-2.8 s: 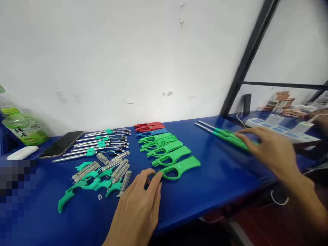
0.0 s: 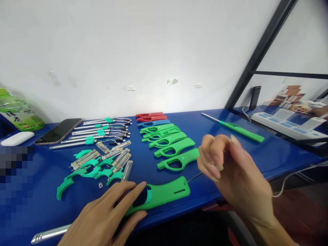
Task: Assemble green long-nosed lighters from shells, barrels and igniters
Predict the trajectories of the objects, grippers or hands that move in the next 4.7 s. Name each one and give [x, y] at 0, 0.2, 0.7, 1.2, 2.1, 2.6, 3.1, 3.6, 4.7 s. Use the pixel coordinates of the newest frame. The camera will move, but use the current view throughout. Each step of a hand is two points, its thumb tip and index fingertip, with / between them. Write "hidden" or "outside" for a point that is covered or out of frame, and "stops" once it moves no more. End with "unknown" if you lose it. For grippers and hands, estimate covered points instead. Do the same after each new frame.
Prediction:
small screwdriver with dark red handle: [197, 176] [195, 178] [203, 167] [200, 166] [201, 164] [199, 158] [202, 163] [199, 158] [201, 161]
right hand: [233, 136]/[222, 170] [238, 141]/[218, 178] [212, 157]/[198, 156] [201, 168]/[198, 164] [204, 165]/[200, 158] [204, 155]/[195, 142] [196, 171]/[207, 165] [202, 159]/[197, 142] [207, 162]/[201, 147]

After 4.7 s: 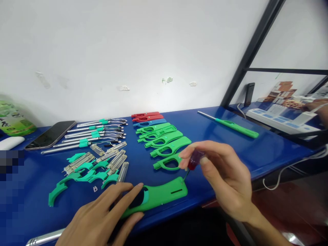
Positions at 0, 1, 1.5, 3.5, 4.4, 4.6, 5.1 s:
green lighter body shell: [159, 195] [159, 194] [159, 194] hidden [168, 215] [165, 209] [167, 210]
green lighter cover shell with logo: hidden hidden hidden hidden [167, 207] [166, 201] [169, 199]
metal barrel with teal collar and wires: [50, 236] [50, 236] [49, 237] hidden outside outside [64, 239]
small screwdriver with dark red handle: [194, 160] [202, 176] [198, 171] hidden [226, 212] [216, 209] [207, 214]
teal plastic trigger: [146, 197] [146, 196] [146, 197] hidden hidden [163, 203] [160, 202]
right hand: [201, 160]/[193, 146] [186, 181]/[185, 184] [183, 172]/[182, 179] unknown

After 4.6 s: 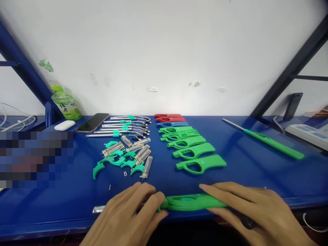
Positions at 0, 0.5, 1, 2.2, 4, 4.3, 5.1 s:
green lighter body shell: [191, 206] [190, 208] hidden hidden [189, 199] stops
green lighter cover shell with logo: [192, 198] [192, 199] [193, 198] [192, 195] [240, 160] stops
metal barrel with teal collar and wires: [99, 209] [107, 205] [111, 203] [109, 201] [131, 198] [131, 198] [144, 195]
small screwdriver with dark red handle: [248, 221] [233, 224] [236, 222] [229, 215] [234, 211] [235, 210] [229, 203]
teal plastic trigger: [188, 200] [182, 199] [183, 200] [182, 197] [116, 174] [119, 172] [119, 172]
left hand: [162, 209]/[165, 203] [152, 204]/[173, 196] [164, 206]/[173, 201] [158, 197]/[171, 184] [107, 172]/[110, 172] [111, 180]/[112, 183] [137, 189]/[144, 183]
right hand: [215, 206]/[201, 189] [216, 202]/[195, 187] [212, 205]/[195, 184] [207, 197]/[196, 184] [208, 196]/[199, 186] [208, 197]/[200, 187] [205, 189]/[199, 188]

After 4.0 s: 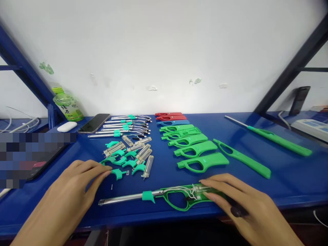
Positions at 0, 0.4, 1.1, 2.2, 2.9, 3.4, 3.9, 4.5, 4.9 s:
green lighter body shell: [191, 198] [190, 199] [190, 198] [191, 198] [192, 195] [196, 185] [187, 198] [190, 195] [191, 194]
metal barrel with teal collar and wires: [132, 197] [132, 198] [145, 195] [123, 203] [124, 198] [124, 198] [129, 199] [135, 197] [134, 196]
small screwdriver with dark red handle: [237, 210] [238, 210] [232, 202] [234, 209] [244, 214] [249, 232] [202, 192] [228, 202] [230, 206]
clear lighter fuel tank: [202, 189] [202, 189] [200, 188] [203, 186] [206, 185] [203, 200] [173, 183] [156, 170] [156, 170]
left hand: [109, 172]/[111, 172] [113, 180]/[114, 183] [138, 189]/[145, 183] [167, 187]/[186, 186] [177, 186]/[188, 179] [181, 199]/[193, 198] unknown
right hand: [210, 195]/[201, 185] [211, 196]/[202, 186] [207, 188]/[201, 187] [213, 187]/[205, 182] [218, 190]/[211, 185] [215, 201]/[207, 196] [186, 179]/[174, 178] [196, 200]/[188, 181] [202, 198]/[195, 183]

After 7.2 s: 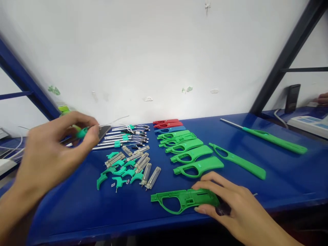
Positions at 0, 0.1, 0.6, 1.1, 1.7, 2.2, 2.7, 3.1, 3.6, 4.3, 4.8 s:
green lighter body shell: [187, 200] [186, 199] [187, 200] [187, 199] [187, 199] [188, 199] [208, 189] [212, 187] [212, 187] hidden hidden
green lighter cover shell with logo: [238, 161] [238, 161] [238, 161] [238, 161] [238, 161] [238, 161] [238, 161] [236, 159] [251, 166] [210, 186] [212, 185]
metal barrel with teal collar and wires: [77, 136] [90, 128] [84, 148] [81, 161] hidden hidden [114, 145] [113, 145] hidden hidden hidden
small screwdriver with dark red handle: [223, 208] [223, 209] [223, 209] [223, 210] [224, 210] [224, 210] [250, 204] [273, 181] [327, 191] [263, 198] [264, 198]
left hand: [97, 127]/[96, 129] [104, 123]/[103, 129] [116, 136]/[115, 134] [115, 139]/[113, 136] [116, 140]/[114, 135] [117, 142]/[115, 138] [118, 142]/[116, 138] [117, 141]/[115, 137] [116, 138]/[113, 134] unknown
right hand: [197, 204]/[192, 193] [198, 204]/[192, 193] [198, 203]/[192, 191] [197, 204]/[193, 191] [197, 204]/[193, 192] [197, 205]/[192, 191] [222, 196]/[213, 184] [245, 170]/[242, 160] [275, 179]/[265, 170] [230, 190]/[218, 178] [231, 191]/[220, 178]

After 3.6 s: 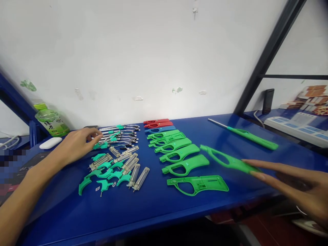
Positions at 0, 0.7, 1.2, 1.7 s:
green lighter cover shell with logo: [233, 163] [197, 183] stops
small screwdriver with dark red handle: [292, 181] [242, 191] [243, 191] [238, 192]
right hand: [253, 173]/[244, 165] [214, 186]/[204, 175] [216, 187]/[206, 175] [211, 190]/[204, 180]

